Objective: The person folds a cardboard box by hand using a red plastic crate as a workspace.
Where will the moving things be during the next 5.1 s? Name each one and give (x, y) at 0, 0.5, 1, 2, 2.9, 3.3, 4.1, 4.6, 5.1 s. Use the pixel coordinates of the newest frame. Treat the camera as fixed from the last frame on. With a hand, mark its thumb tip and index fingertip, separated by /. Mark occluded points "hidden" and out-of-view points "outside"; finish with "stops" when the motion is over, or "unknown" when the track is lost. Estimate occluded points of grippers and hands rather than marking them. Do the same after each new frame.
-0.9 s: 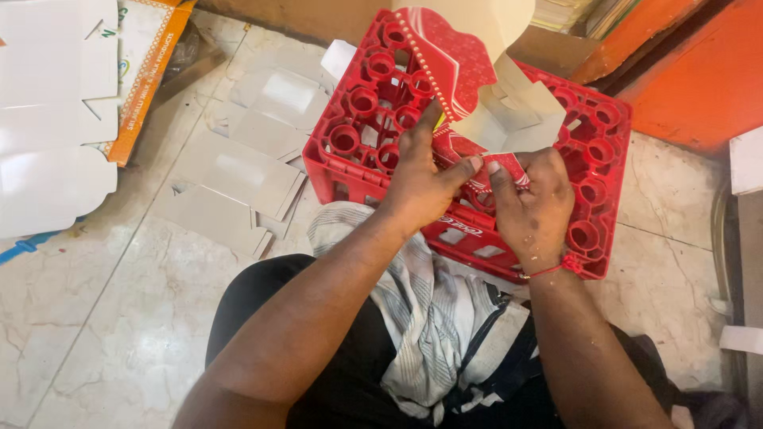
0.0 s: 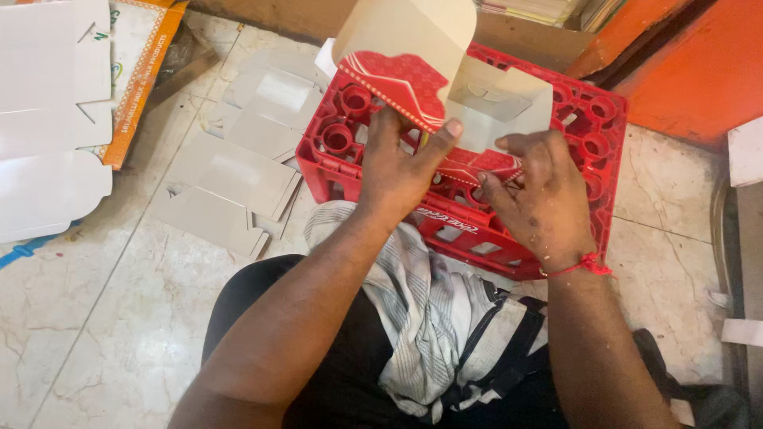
red and yellow cardboard cake box: (459, 101) (471, 89) (457, 96) (498, 96) (484, 117) (484, 120) (471, 140) (485, 137) (501, 170)
left hand: (449, 133)/(418, 113) (465, 149)/(439, 113) (444, 120)/(379, 94) (477, 163)/(453, 84) (455, 125)/(435, 74) (447, 138)/(454, 89) (449, 131)/(414, 96) (469, 148)/(429, 99) (467, 147)/(447, 88)
right hand: (489, 181)/(508, 145) (503, 152)/(549, 126) (468, 166)/(530, 119) (482, 165)/(549, 109) (465, 178)/(513, 147) (512, 163)/(557, 122) (450, 206)/(526, 137) (461, 202)/(544, 134) (549, 184)/(566, 109)

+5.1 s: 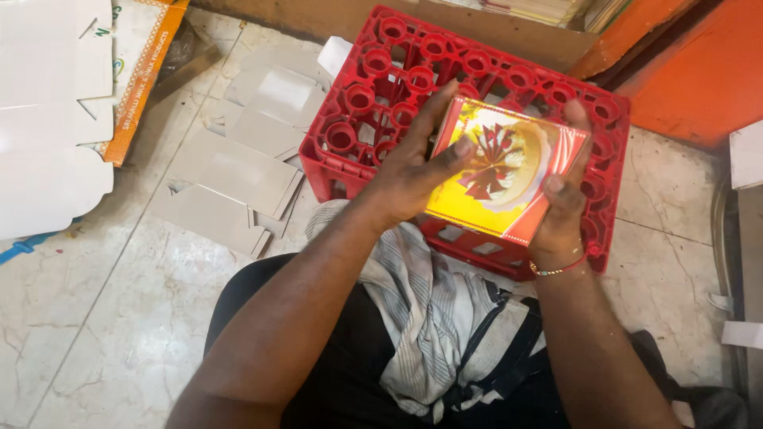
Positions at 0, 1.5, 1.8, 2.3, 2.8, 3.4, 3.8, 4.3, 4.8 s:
red and yellow cardboard cake box: (503, 169) (475, 118) (475, 118) (476, 118) (468, 121) (465, 123) (462, 125) (467, 130) (474, 127)
left hand: (470, 145)/(450, 86) (533, 230)/(522, 164) (534, 274)/(530, 161) (522, 224)/(504, 159) (486, 164)/(479, 128) (495, 185)/(478, 120) (458, 137)/(446, 106) (440, 133)/(448, 100) (450, 159)/(455, 107)
right hand: (552, 183)/(569, 108) (470, 170)/(496, 115) (469, 174)/(481, 123) (489, 172)/(508, 123) (476, 178)/(501, 118) (478, 175)/(494, 119) (460, 182)/(485, 130) (477, 173)/(493, 131) (470, 179)/(516, 120)

